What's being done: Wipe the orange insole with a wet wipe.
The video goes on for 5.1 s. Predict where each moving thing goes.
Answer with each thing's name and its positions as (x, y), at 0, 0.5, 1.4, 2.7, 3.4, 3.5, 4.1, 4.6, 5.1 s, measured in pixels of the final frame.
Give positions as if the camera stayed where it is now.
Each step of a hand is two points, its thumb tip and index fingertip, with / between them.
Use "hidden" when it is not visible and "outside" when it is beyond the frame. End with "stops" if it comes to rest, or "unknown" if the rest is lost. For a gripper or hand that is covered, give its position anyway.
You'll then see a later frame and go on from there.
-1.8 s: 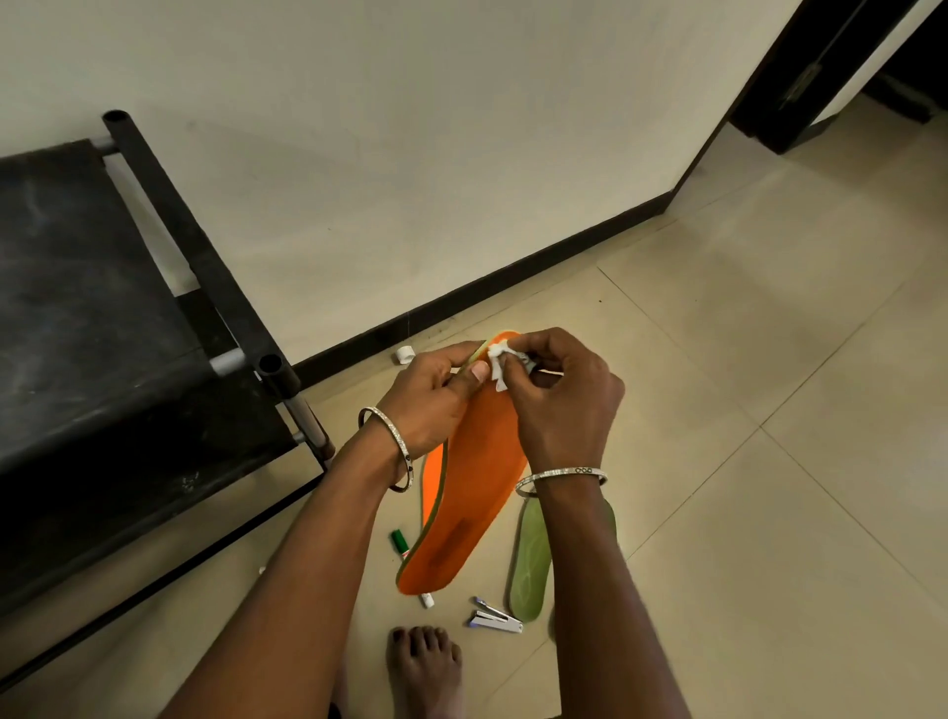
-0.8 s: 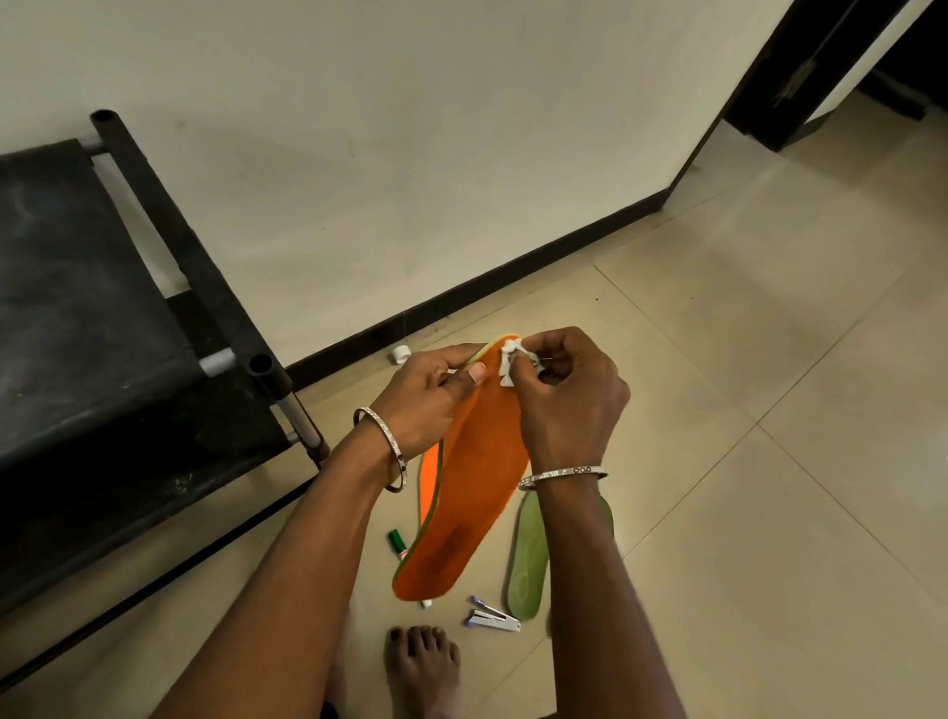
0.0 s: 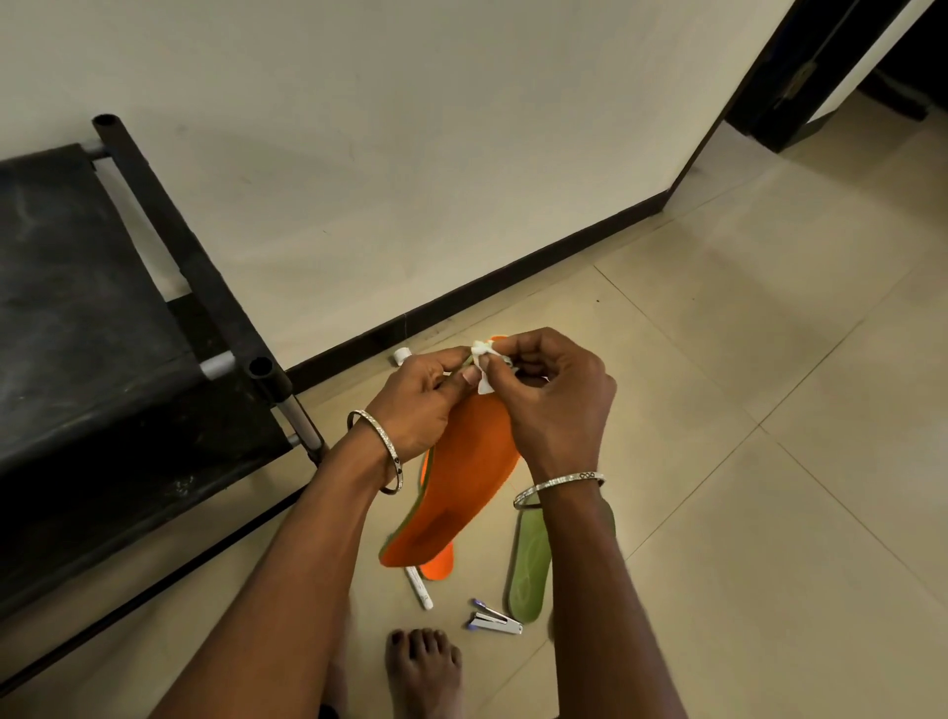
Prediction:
white wet wipe: (483, 359) (484, 368) (462, 389) (481, 365) (484, 350) (470, 357) (479, 359) (477, 361) (464, 378)
left hand: (478, 360)/(504, 353) (472, 355)/(500, 346) (455, 340)/(479, 335) (468, 343)/(493, 342) (455, 336)/(478, 337) (453, 337)/(478, 339) (454, 340)/(481, 347) stops
right hand: (491, 349)/(500, 343) (489, 357)/(497, 348) (462, 375)/(466, 364) (486, 354)/(493, 349) (490, 354)/(493, 328) (475, 362)/(475, 340) (478, 359)/(491, 340) (479, 359)/(491, 343) (465, 372)/(477, 364)

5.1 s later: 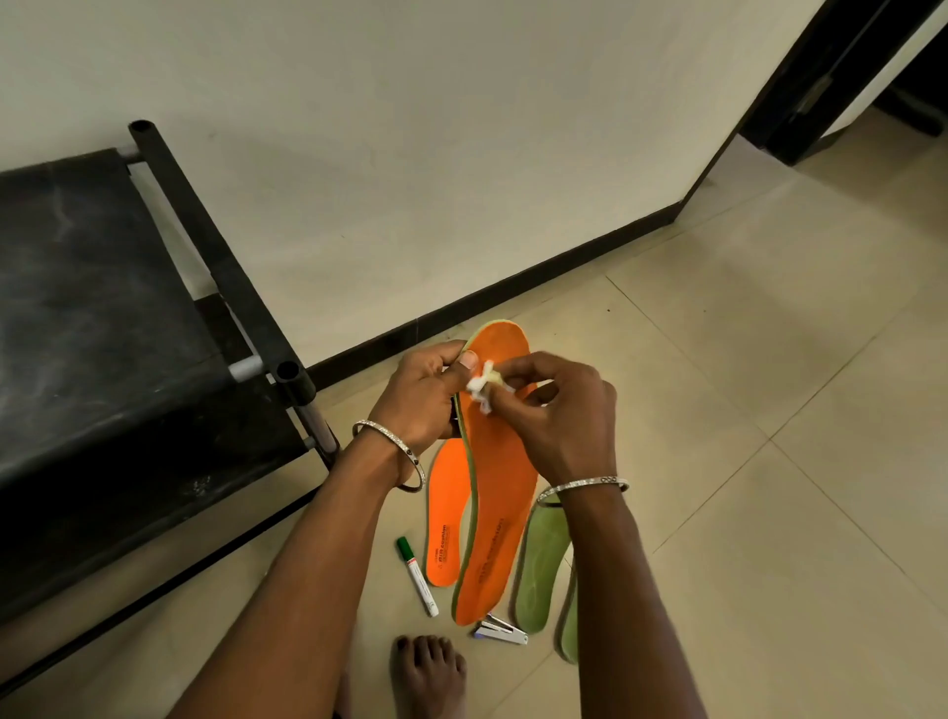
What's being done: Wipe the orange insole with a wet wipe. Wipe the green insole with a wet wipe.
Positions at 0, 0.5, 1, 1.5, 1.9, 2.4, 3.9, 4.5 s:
orange insole: (499, 468) (500, 473) (515, 462) (502, 449) (502, 455) (504, 468) (523, 505) (502, 514)
white wet wipe: (483, 384) (475, 394) (524, 353) (468, 403) (479, 396) (524, 362) (593, 416) (613, 457)
left hand: (472, 349)/(499, 359) (466, 347)/(484, 370) (485, 343)/(501, 351) (462, 346)/(479, 351) (471, 355)/(493, 368) (493, 371)/(510, 362) (487, 453)/(487, 452) (490, 483)/(480, 476)
right hand: (484, 378)/(496, 370) (473, 390)/(485, 381) (526, 346)/(546, 345) (469, 412)/(479, 385) (478, 396)/(488, 381) (529, 357)/(544, 348) (592, 423)/(599, 422) (617, 464)/(620, 463)

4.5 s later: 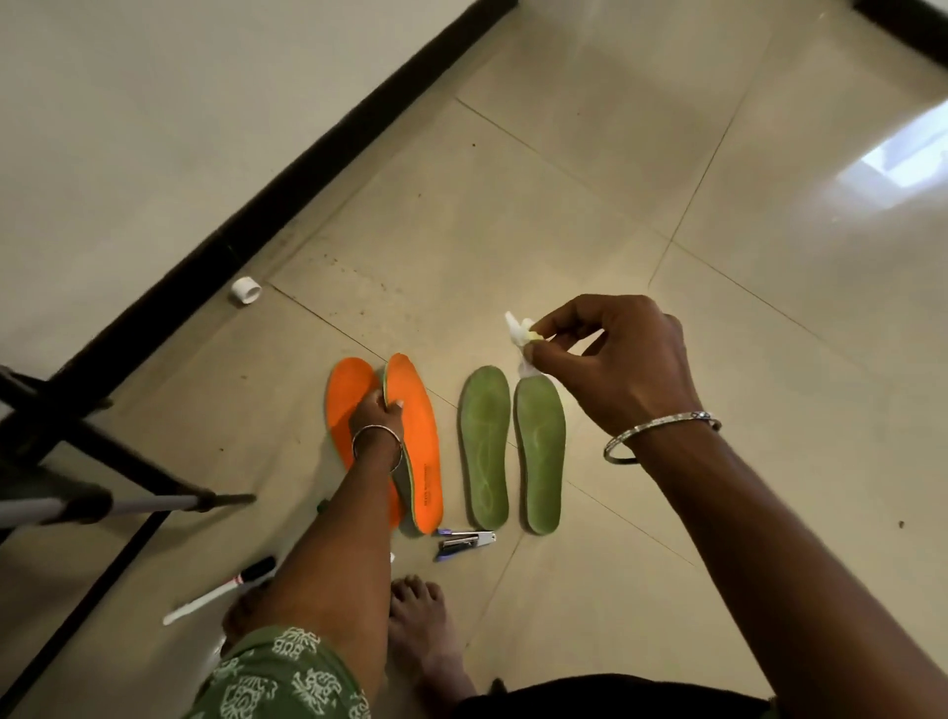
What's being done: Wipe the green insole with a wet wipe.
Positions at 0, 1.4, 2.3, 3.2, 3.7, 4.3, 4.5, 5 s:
orange insole: (416, 442) (417, 526) stops
white wet wipe: (521, 334) (408, 388) hidden hidden hidden hidden hidden hidden
green insole: (484, 446) (410, 403) hidden hidden hidden hidden hidden hidden
left hand: (398, 402)/(384, 397) (396, 375)/(412, 386) unknown
right hand: (528, 341)/(533, 338) (417, 417)/(446, 407) unknown

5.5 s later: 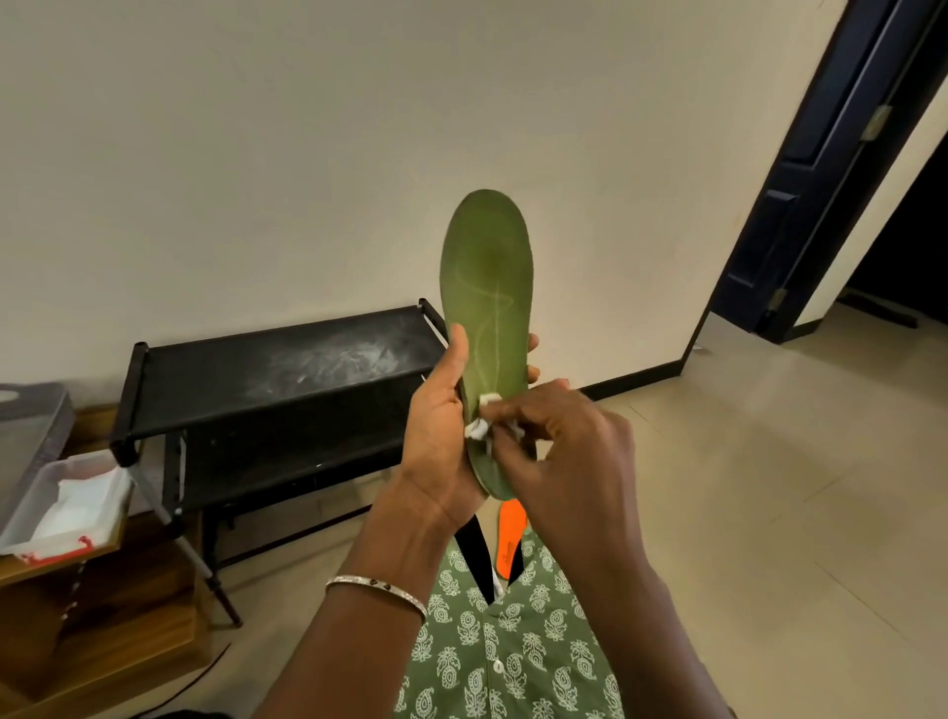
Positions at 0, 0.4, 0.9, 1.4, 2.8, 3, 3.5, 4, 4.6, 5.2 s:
white wet wipe: (486, 420) (539, 379) (528, 383) (494, 398) (472, 459) (492, 412) (486, 414) (472, 416) (474, 398) (464, 420)
green insole: (492, 341) (490, 360) (507, 352) (500, 350) (475, 350) (488, 350) (497, 351) (490, 351) (500, 358) (485, 353)
left hand: (462, 327)/(533, 347) (467, 334)/(530, 351) (498, 346)/(559, 365) (477, 334)/(547, 363) (445, 329)/(518, 349) (464, 332)/(534, 354) (468, 333)/(539, 356) (463, 330)/(537, 355) (474, 339)/(549, 359) (453, 332)/(533, 353)
right hand: (494, 427)/(482, 411) (548, 396)/(565, 375) (521, 411)/(534, 385) (495, 418)/(503, 400) (476, 471)/(476, 471) (495, 424)/(504, 399) (489, 427)/(491, 404) (482, 426)/(472, 406) (489, 411)/(474, 391) (474, 434)/(459, 417)

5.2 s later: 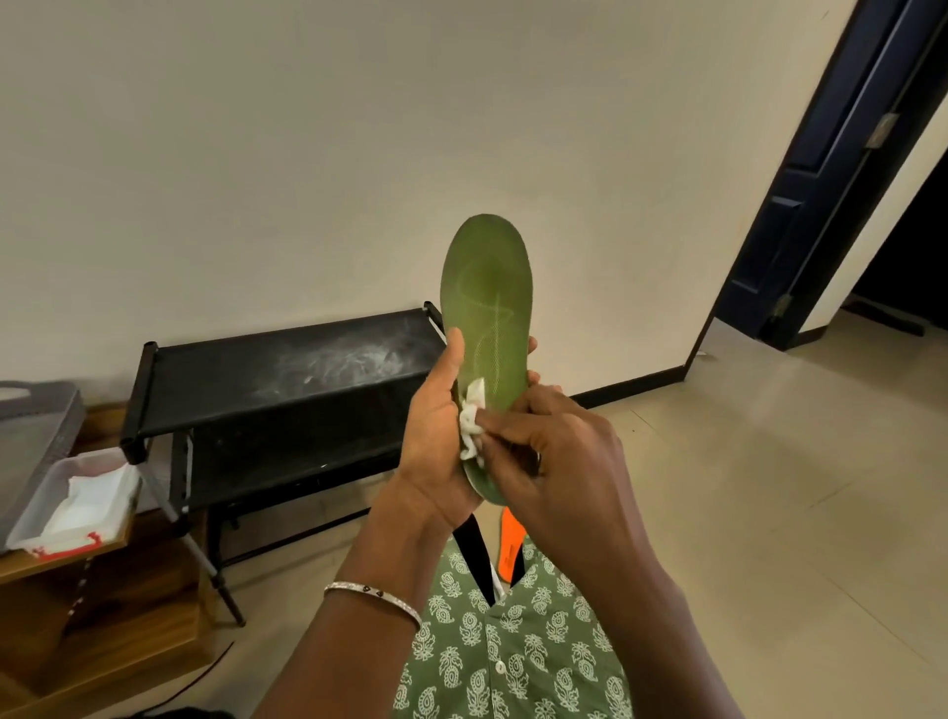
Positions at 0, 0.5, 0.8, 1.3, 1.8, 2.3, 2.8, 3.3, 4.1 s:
white wet wipe: (471, 420) (475, 419) (471, 439) (476, 448) (485, 442) (478, 458) (526, 410) (489, 475) (493, 439)
green insole: (492, 354) (488, 347) (470, 341) (472, 338) (482, 347) (468, 341) (502, 355) (484, 352) (493, 352)
left hand: (461, 333)/(539, 355) (456, 327)/(530, 346) (441, 323)/(520, 341) (437, 324)/(516, 339) (449, 328)/(528, 347) (437, 326)/(518, 342) (481, 339)/(548, 361) (464, 335)/(532, 359) (461, 330)/(540, 356)
right hand: (481, 433)/(466, 416) (482, 438)/(474, 416) (478, 447)/(466, 430) (484, 451)/(472, 436) (491, 453)/(475, 435) (486, 463)/(474, 450) (540, 411)/(550, 397) (482, 475)/(477, 467) (497, 445)/(489, 434)

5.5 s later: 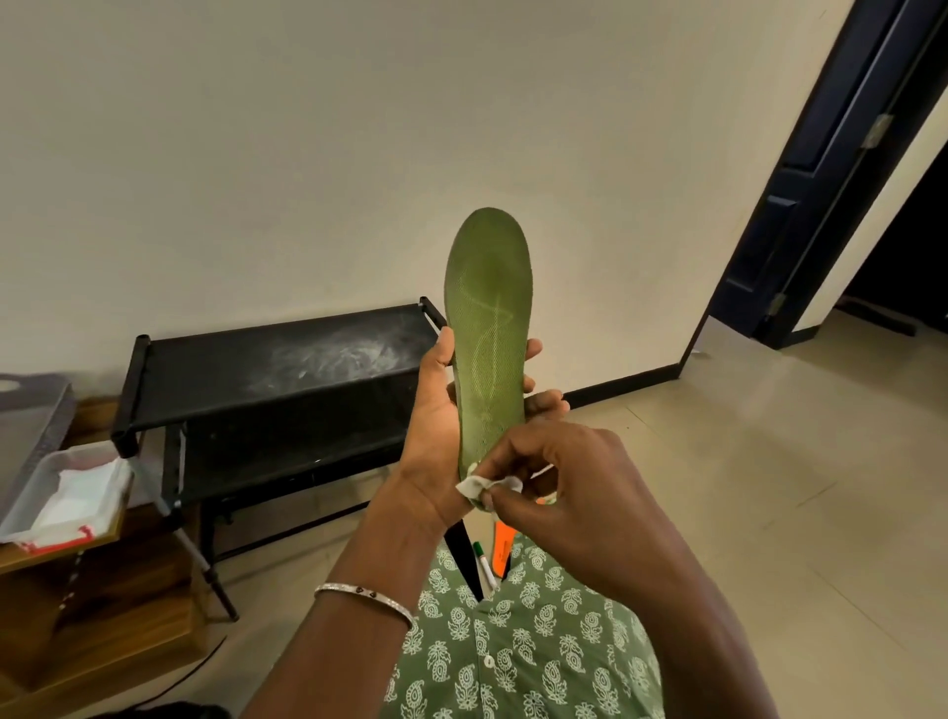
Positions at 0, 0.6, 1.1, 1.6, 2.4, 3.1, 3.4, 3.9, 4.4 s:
white wet wipe: (483, 486) (492, 469) (490, 415) (507, 386) (488, 425) (494, 396) (493, 381) stops
green insole: (490, 353) (506, 369) (497, 366) (522, 364) (503, 365) (505, 367) (506, 364) (512, 365) (513, 367)
left hand: (458, 328)/(544, 354) (477, 356)/(548, 364) (448, 329)/(533, 360) (480, 339)/(564, 368) (454, 332)/(541, 362) (459, 338)/(545, 362) (456, 341)/(543, 364) (466, 342)/(537, 363) (464, 340)/(535, 361)
right hand: (481, 489)/(474, 484) (499, 469)/(486, 461) (506, 451)/(480, 410) (515, 411)/(509, 381) (493, 443)/(488, 417) (497, 415)/(489, 393) (500, 406)/(487, 384) (512, 399)/(496, 378) (517, 404)/(498, 390)

